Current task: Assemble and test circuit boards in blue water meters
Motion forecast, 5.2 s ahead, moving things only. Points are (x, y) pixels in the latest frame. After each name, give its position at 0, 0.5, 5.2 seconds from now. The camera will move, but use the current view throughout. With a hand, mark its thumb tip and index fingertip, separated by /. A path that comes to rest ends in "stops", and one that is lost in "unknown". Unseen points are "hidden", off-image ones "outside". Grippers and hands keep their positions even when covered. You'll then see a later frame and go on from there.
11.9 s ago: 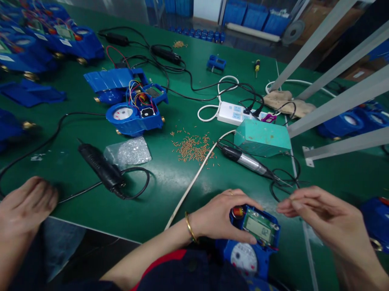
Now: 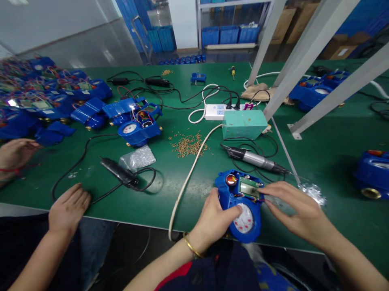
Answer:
blue water meter with LCD circuit board: (241, 205) (241, 204) (179, 80)
left hand: (239, 208)/(232, 192) (242, 209)/(232, 196) (112, 113)/(115, 115)
right hand: (268, 201)/(259, 194) (260, 207)/(257, 203) unknown

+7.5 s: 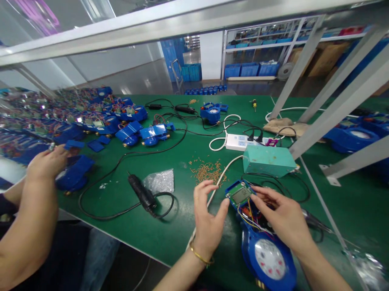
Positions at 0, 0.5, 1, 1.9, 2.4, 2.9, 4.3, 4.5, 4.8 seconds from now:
silver and black electric screwdriver: (308, 217) (308, 217) (308, 217) (267, 193) (278, 199) (307, 214) hidden (304, 170) (264, 186)
left hand: (227, 199)/(220, 188) (243, 193)/(244, 188) (243, 192)/(242, 191) (243, 207)/(237, 184) (243, 206)/(237, 180) (241, 204)/(236, 179) (242, 192)/(240, 194) (242, 196)/(242, 198) (237, 198)/(239, 199)
right hand: (251, 196)/(249, 188) (249, 198)/(247, 190) (250, 197)/(249, 190) (272, 198)/(262, 185) unknown

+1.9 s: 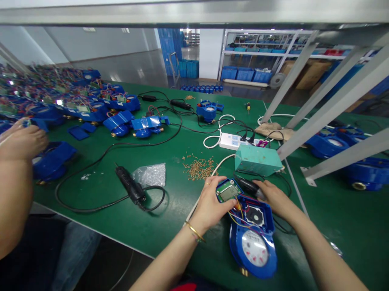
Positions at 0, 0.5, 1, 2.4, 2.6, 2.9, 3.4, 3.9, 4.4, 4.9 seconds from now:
silver and black electric screwdriver: (255, 191) (266, 195) (293, 205) hidden (289, 170) (253, 184) (247, 172) hidden hidden hidden
left hand: (234, 203)/(229, 181) (234, 202)/(230, 177) (232, 200)/(229, 176) (233, 188)/(232, 190) (233, 192)/(233, 194) (229, 194)/(230, 195) (229, 201)/(232, 201) (197, 213)/(200, 215) (202, 199)/(202, 188) (254, 206)/(244, 205)

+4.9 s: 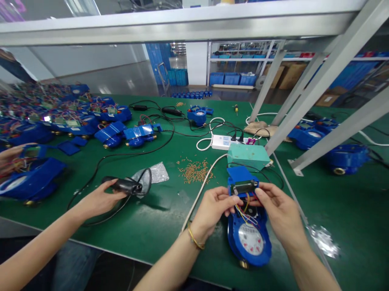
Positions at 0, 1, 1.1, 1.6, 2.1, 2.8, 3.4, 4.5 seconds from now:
right hand: (254, 188)/(253, 185) (256, 202)/(257, 199) (258, 201)/(259, 198) stops

